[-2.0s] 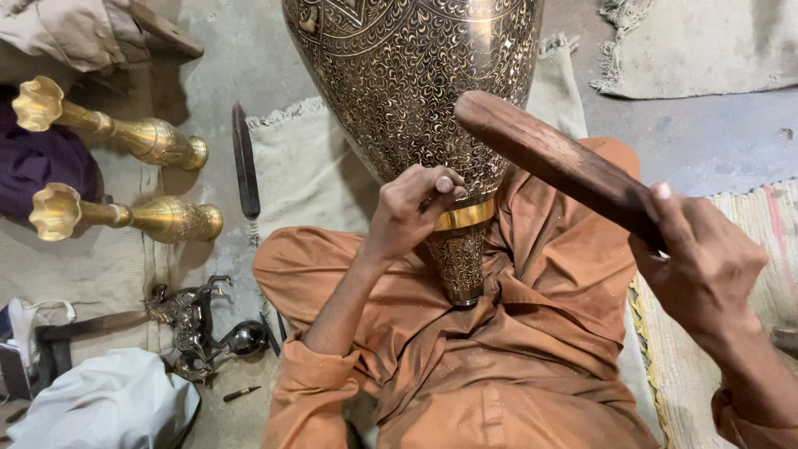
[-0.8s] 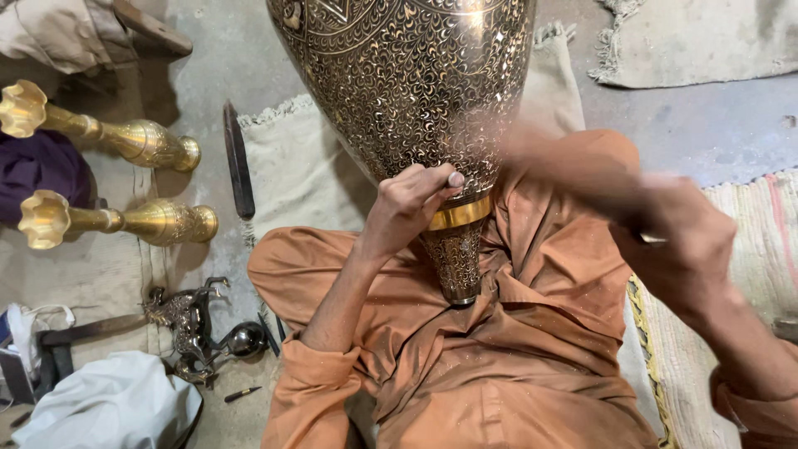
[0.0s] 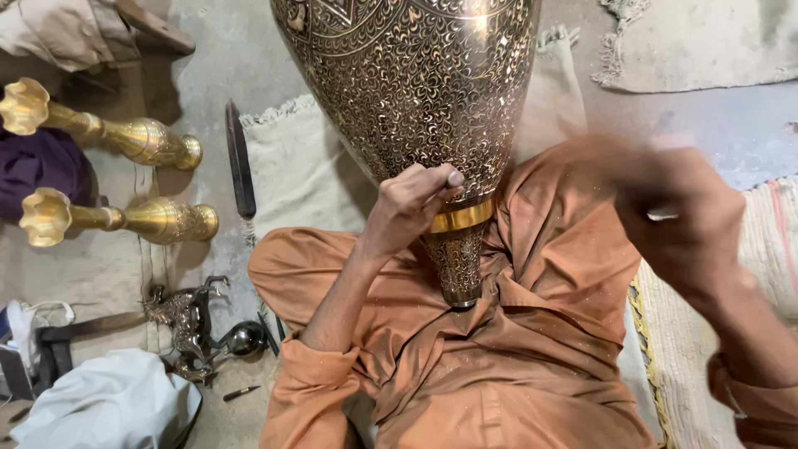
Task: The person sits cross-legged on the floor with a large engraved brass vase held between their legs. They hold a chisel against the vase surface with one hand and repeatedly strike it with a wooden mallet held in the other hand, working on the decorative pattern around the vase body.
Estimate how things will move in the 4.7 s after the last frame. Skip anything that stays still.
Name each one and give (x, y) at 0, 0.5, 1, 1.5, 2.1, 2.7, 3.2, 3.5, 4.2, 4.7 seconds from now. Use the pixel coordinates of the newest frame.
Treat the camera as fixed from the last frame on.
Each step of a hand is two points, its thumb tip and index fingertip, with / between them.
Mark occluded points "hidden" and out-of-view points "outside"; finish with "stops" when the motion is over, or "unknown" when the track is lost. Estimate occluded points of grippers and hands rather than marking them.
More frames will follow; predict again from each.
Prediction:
flat wooden mallet stick: (617, 168) (544, 166) (519, 181) (573, 134) (543, 160) (536, 129) (496, 177) (483, 176) (523, 134) (488, 179)
left hand: (457, 189)/(454, 178) (454, 190)/(451, 179) (448, 190)/(455, 188) (450, 186)/(443, 172) (441, 194)/(441, 185) (444, 190)/(438, 179) (441, 192)/(443, 176) stops
right hand: (628, 187)/(639, 178) (629, 178)/(633, 159) (611, 188)/(589, 160) (658, 170)/(684, 134) (611, 170)/(648, 131) (621, 176)/(652, 127) (616, 163)/(580, 140) (606, 174)/(588, 142) (603, 163)/(656, 122) (584, 178)/(572, 149)

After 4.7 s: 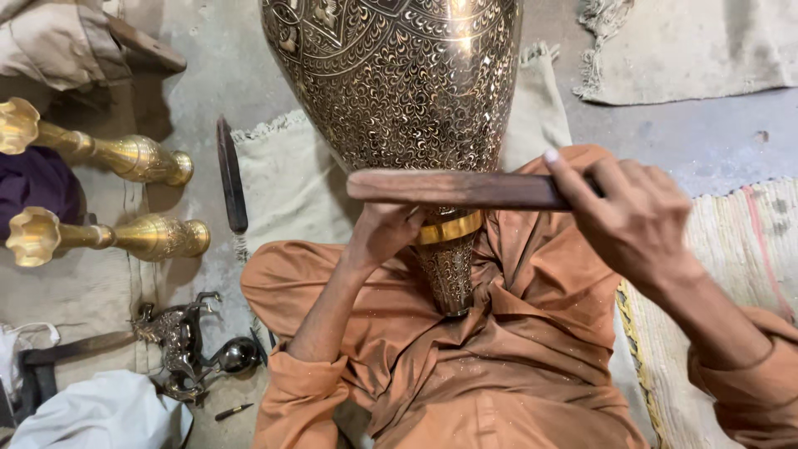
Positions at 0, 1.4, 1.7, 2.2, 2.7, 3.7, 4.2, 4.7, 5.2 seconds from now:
flat wooden mallet stick: (476, 190) (582, 154) (593, 162) (503, 196) (494, 200) (472, 185) (495, 152) (477, 186) (477, 164)
small engraving chisel: hidden (429, 200) (430, 198) hidden hidden (415, 216) (422, 205) (417, 219) (420, 208)
left hand: (427, 201)/(438, 184) (442, 199)/(438, 184) (435, 203)/(434, 194) (435, 199)/(437, 207) (442, 206)/(446, 201) (434, 195)/(432, 195) stops
right hand: (569, 187)/(556, 159) (616, 200)/(645, 162) (592, 197)/(628, 157) (592, 202)/(612, 159) (589, 202)/(574, 177) (591, 178)/(560, 146) (558, 191)/(560, 129) (578, 177)/(555, 149) (593, 179)/(583, 138)

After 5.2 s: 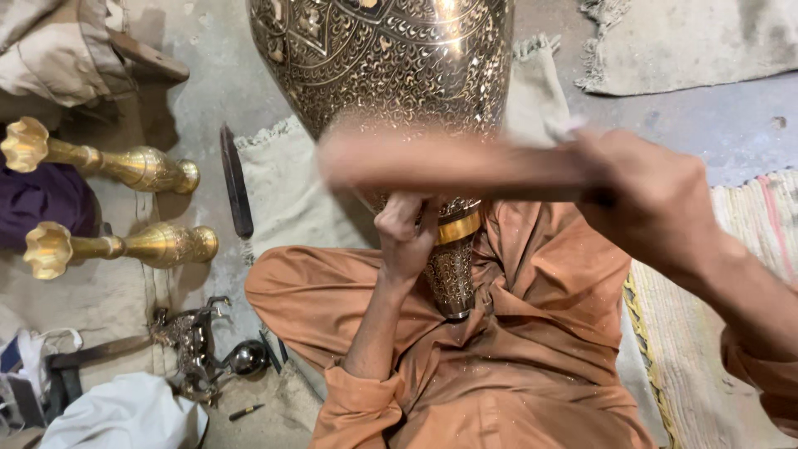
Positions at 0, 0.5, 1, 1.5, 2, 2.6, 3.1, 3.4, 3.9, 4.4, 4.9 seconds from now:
flat wooden mallet stick: (474, 166) (485, 174) (471, 181) (513, 147) (479, 181) (507, 159) (487, 176) (481, 178) (465, 186) (536, 140) (477, 192)
left hand: (434, 202)/(433, 194) (436, 201)/(438, 196) (436, 198)/(437, 193) (444, 195)/(437, 183) (442, 196)/(440, 189) (443, 201)/(438, 193) (436, 208)/(445, 192) (433, 213)/(436, 194) (433, 219)/(432, 195) (443, 200)/(440, 196) (430, 210)/(437, 199)
right hand: (594, 178)/(581, 137) (584, 164)/(593, 128) (587, 174)/(565, 147) (593, 162)/(608, 117) (593, 173)/(568, 149) (630, 157)/(623, 117) (601, 167)/(579, 133) (609, 157)/(589, 119) (583, 171)/(573, 143) (624, 164)/(650, 113) (590, 169)/(548, 144)

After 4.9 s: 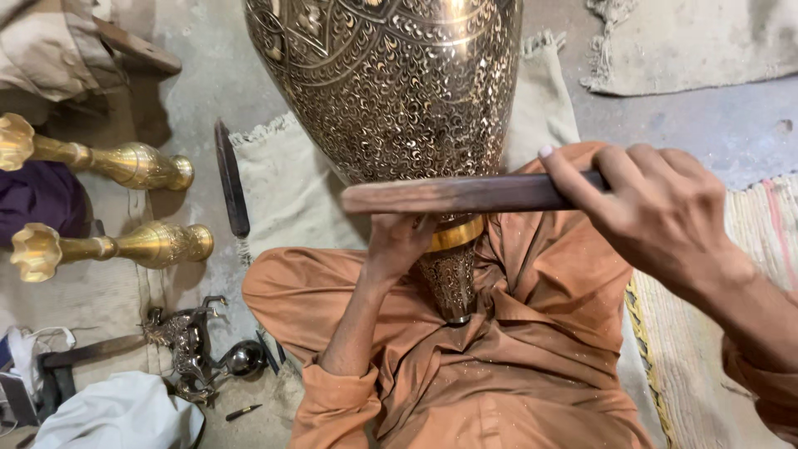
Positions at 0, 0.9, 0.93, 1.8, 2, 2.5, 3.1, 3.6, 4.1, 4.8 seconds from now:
flat wooden mallet stick: (480, 193) (504, 204) (509, 202) (627, 133) (612, 148) (580, 157) (516, 194) (567, 167) (521, 167) (721, 80)
small engraving chisel: (418, 222) hidden hidden (448, 193) (444, 190) (433, 195) (420, 209) (430, 194) (430, 194) (444, 202)
left hand: (430, 209)/(438, 198) (428, 206)/(432, 214) (423, 204)/(425, 209) (456, 193)/(455, 181) (449, 195)/(449, 176) (450, 194)/(447, 177) (444, 192)/(443, 197) (444, 195)/(440, 179) (447, 192)/(447, 177) (446, 201)/(447, 191)
right hand: (596, 171)/(554, 146) (612, 198)/(589, 160) (618, 203)/(601, 163) (609, 241)/(644, 196) (603, 228)/(642, 173) (652, 200)/(688, 160) (631, 209)/(610, 182) (618, 206)/(678, 159) (639, 193)/(629, 162) (648, 188)/(690, 154)

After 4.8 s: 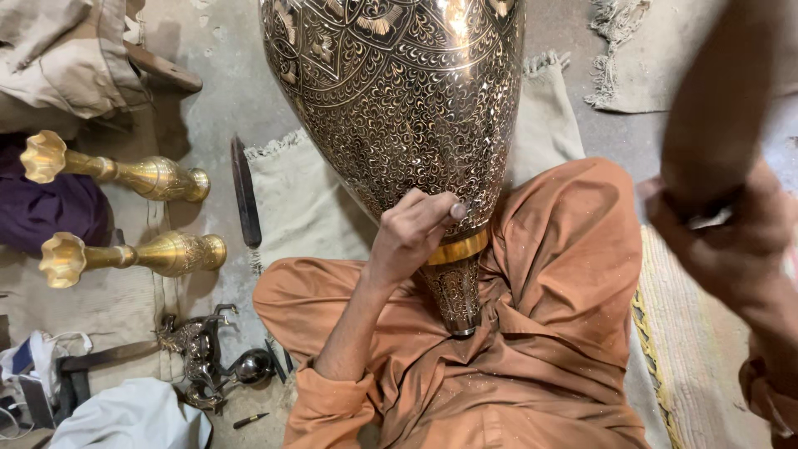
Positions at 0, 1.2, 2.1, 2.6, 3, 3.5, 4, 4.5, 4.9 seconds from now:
flat wooden mallet stick: (723, 100) (525, 195) (543, 181) (537, 169) (528, 178) (542, 187) (501, 193) (653, 139) (528, 168)
small engraving chisel: (450, 216) (429, 220) (432, 206) (438, 212) (432, 210) (429, 218) (427, 221) (440, 207) (441, 204)
left hand: (452, 215)/(452, 205) (450, 207)/(450, 201) (450, 202)/(445, 191) (453, 211)/(449, 199) (450, 206)/(450, 186) (442, 211)/(448, 201) (445, 207)/(448, 202) (449, 208)/(448, 194) (444, 207)/(447, 185)
right hand: (653, 204)/(695, 172) (643, 196)/(613, 175) (666, 209)/(648, 170) (631, 191)/(658, 147) (649, 196)/(639, 164) (625, 193)/(652, 154) (623, 191)/(579, 170) (635, 181)/(690, 141) (602, 184)/(609, 163)

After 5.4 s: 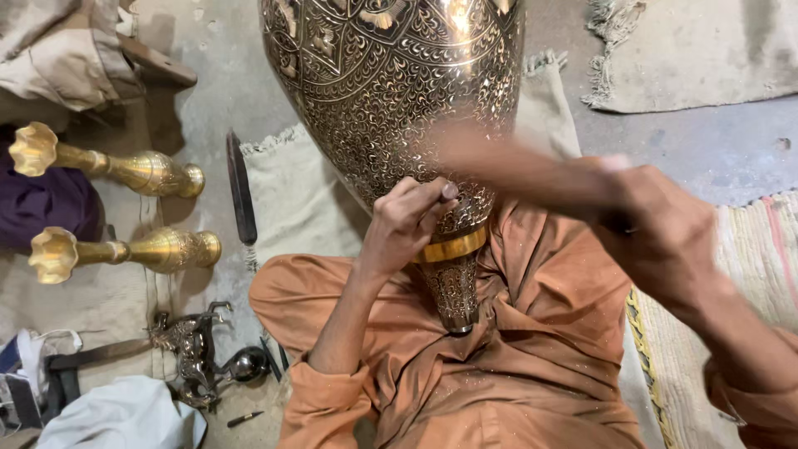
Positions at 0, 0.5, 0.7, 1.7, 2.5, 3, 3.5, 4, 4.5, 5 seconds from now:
flat wooden mallet stick: (536, 172) (535, 172) (496, 196) (634, 175) (630, 174) (630, 184) (695, 159) (731, 170) (588, 196) (514, 203)
small engraving chisel: (440, 201) (425, 212) (421, 223) (393, 282) (420, 259) (383, 273) (319, 230) (392, 196) (417, 204) (429, 225)
large engraved black and brass vase: (403, 115) (403, 115) (403, 115) (403, 115) (412, 97) stops
left hand: (439, 203)/(445, 189) (442, 210)/(436, 198) (433, 211)/(435, 205) (396, 277)/(401, 278) (448, 258)/(437, 256) (401, 268)/(385, 261) (336, 240)/(327, 221) (411, 205)/(400, 194) (436, 210)/(416, 191) (451, 218)/(433, 195)
right hand: (595, 195)/(600, 165) (639, 182)/(666, 144) (601, 198)/(583, 168) (597, 233)/(609, 231) (592, 243)/(608, 222) (599, 250)/(609, 231) (647, 263)/(655, 243) (635, 280)/(640, 222) (589, 282)/(598, 253) (631, 206)/(616, 176)

